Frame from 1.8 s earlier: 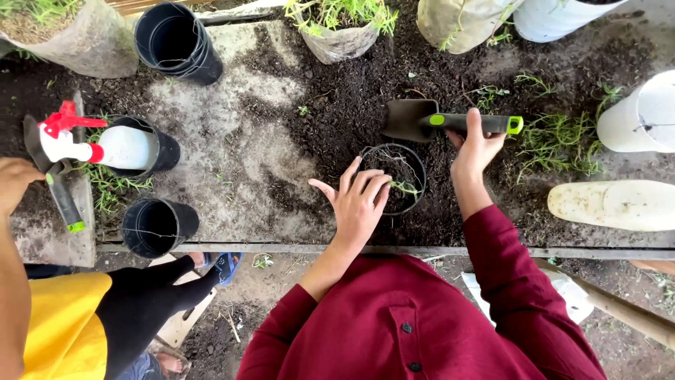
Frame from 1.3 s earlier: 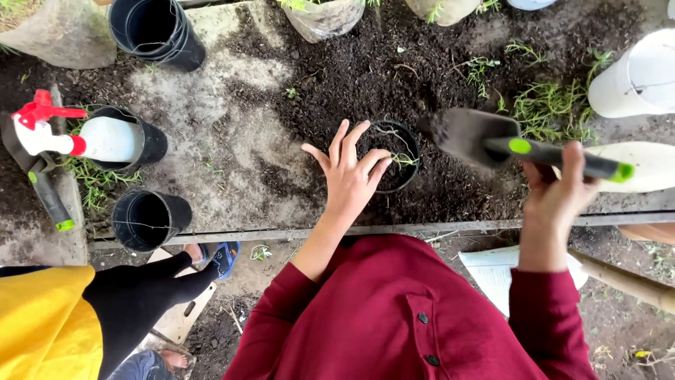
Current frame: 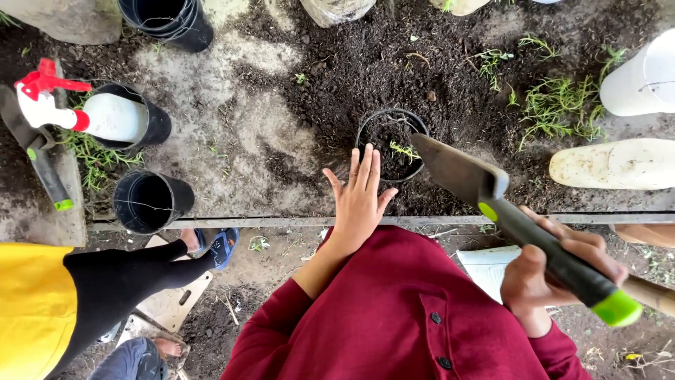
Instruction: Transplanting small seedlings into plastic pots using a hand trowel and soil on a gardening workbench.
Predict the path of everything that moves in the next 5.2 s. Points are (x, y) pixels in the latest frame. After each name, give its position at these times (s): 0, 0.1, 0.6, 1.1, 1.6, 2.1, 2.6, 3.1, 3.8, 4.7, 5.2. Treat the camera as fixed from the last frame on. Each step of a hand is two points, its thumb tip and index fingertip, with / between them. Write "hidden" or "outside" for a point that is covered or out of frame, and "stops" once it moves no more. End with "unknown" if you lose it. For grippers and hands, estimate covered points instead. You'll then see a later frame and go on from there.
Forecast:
hand trowel with grey and green handle: (496, 206) (508, 210) (538, 211) (489, 124) (502, 119) (505, 112) (489, 108) (502, 102) (530, 136) (509, 106) (505, 121)
left hand: (399, 189)/(376, 151) (401, 185)/(381, 149) (405, 152)/(409, 136) (393, 147)/(393, 144) (388, 147)/(388, 143) (391, 145)/(391, 140) (400, 185)/(394, 156) (404, 166)/(388, 128) (405, 192)/(399, 160) (379, 159)/(375, 136) (405, 155)/(403, 114)
right hand: (537, 248)/(590, 251) (565, 255)/(606, 261) (609, 257)/(645, 259) (544, 106)/(560, 106) (562, 97)/(584, 95) (558, 75)/(573, 75) (538, 75)/(554, 73) (564, 76)/(585, 77) (589, 133)/(611, 141) (568, 94)/(577, 96) (550, 119)/(593, 98)

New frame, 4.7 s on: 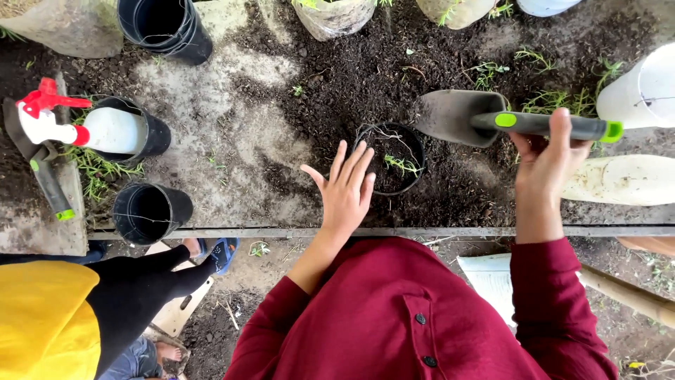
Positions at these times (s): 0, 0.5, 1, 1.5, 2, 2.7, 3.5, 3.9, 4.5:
hand trowel with grey and green handle: (504, 120) (498, 138) (466, 106) (484, 107) (499, 130) (483, 130) (479, 121) (490, 118) (478, 113)
left hand: (374, 173)/(371, 150) (400, 169)/(398, 128) (398, 175)/(386, 141) (391, 196)/(394, 172) (395, 177)/(394, 151) (385, 175)/(385, 149) (385, 172)/(384, 145) (379, 185)/(379, 163) (393, 183)/(383, 148)
right hand: (562, 111)/(572, 111) (543, 138)/(585, 117) (499, 94)/(518, 92) (534, 94)/(545, 96) (553, 112)/(578, 106) (531, 112)/(558, 99) (523, 88)/(536, 86) (541, 85)/(553, 84) (530, 85)/(545, 84)

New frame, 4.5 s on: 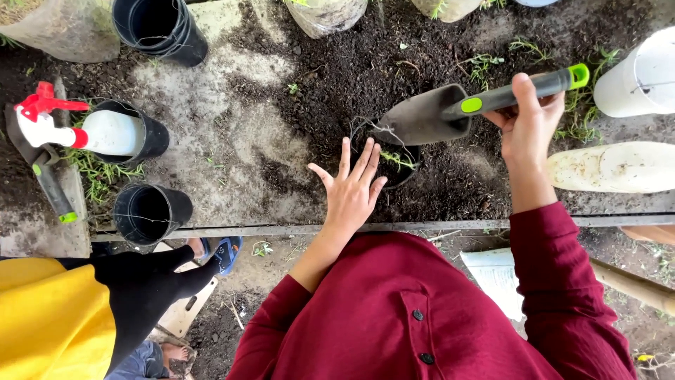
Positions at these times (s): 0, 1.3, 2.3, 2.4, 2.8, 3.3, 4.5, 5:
hand trowel with grey and green handle: (471, 107) (530, 210) (441, 212) (432, 208) (443, 219) (449, 215) (477, 111) (477, 111)
left hand: (388, 179)/(378, 144) (396, 161)/(385, 145) (375, 145)/(376, 143) (376, 144)/(377, 143) (372, 144)/(373, 143) (371, 144)/(372, 142) (393, 200)/(385, 167) (389, 192)/(339, 145)
right hand: (521, 76)/(537, 75) (592, 233)/(641, 244) (441, 244)/(462, 253) (434, 236)/(446, 248) (462, 264)/(496, 257) (464, 258)/(496, 253) (544, 188)/(581, 185) unknown

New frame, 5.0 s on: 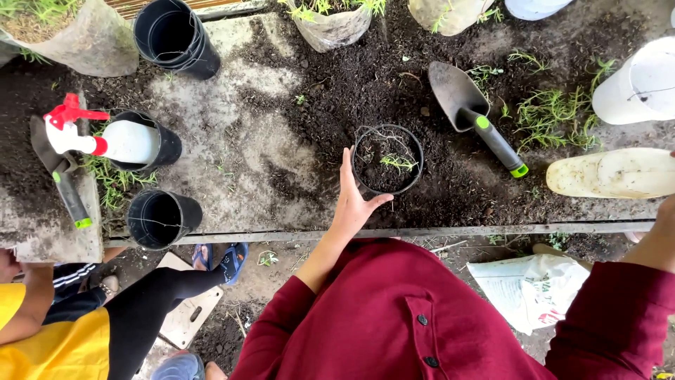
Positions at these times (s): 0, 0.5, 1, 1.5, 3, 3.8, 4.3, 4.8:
cream spray bottle with red trigger: (622, 173) (576, 251) (491, 261) (489, 254) (486, 261) (511, 262) (618, 228) (644, 175)
left hand: (393, 195)/(344, 150) (420, 196)/(359, 165) (409, 197)/(361, 152) (409, 198)/(361, 152) (410, 199)/(361, 153) (409, 199)/(359, 152) (407, 200)/(359, 155) (376, 152)/(384, 151)

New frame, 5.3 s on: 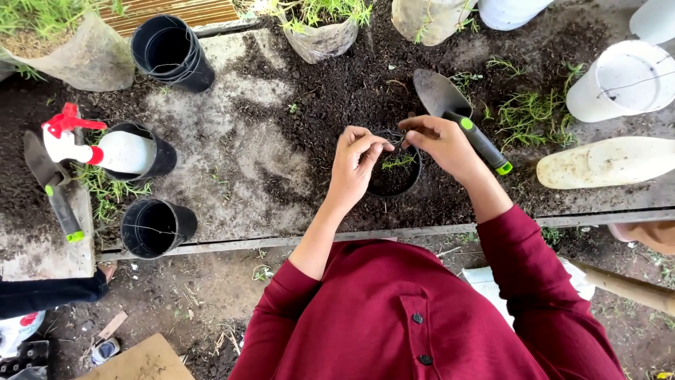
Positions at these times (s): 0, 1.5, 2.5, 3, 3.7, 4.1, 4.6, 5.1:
black plastic pot with seedling: (389, 166) (383, 163) (386, 162) (388, 163) (391, 168) (388, 167) (384, 164) (289, 80)
left hand: (381, 144)/(391, 149) (399, 116)/(400, 122) (387, 123)/(389, 121) (379, 123)/(380, 126) (367, 143)/(377, 158) (352, 154)/(365, 167) (351, 156)/(362, 169) (217, 21)/(242, 33)
right hand: (408, 133)/(401, 127) (405, 120)/(419, 101) (396, 126)/(398, 124) (394, 126)/(397, 121) (407, 147)/(404, 142) (417, 146)/(409, 153) (417, 145)/(411, 147) (339, 28)/(340, 50)

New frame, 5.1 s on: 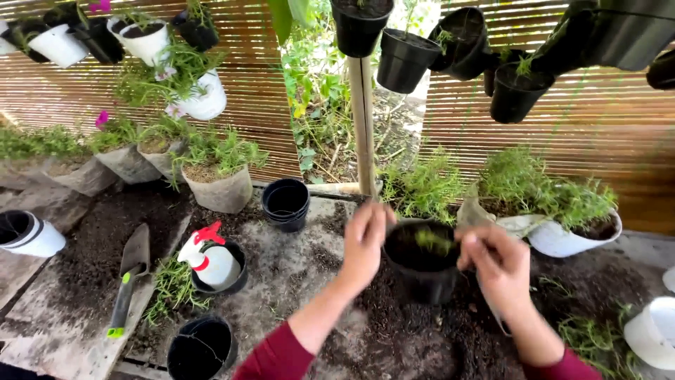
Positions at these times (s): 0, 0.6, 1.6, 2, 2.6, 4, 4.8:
black plastic pot with seedling: (422, 259) (377, 28) (368, 47) (363, 59) (358, 56) hidden hidden
white plastic pot with wire hanger: (654, 334) (654, 334) (654, 334) (654, 334) (654, 334) (483, 312) (422, 324)
left hand: (382, 211)/(394, 221) outside outside outside (319, 125)/(321, 114) (521, 358)/(473, 284) (447, 357)/(408, 312)
right hand: (466, 236)/(462, 249) outside outside (385, 5)/(379, 10) (388, 52)/(390, 26) (529, 350)/(519, 357) (534, 357)/(545, 340)

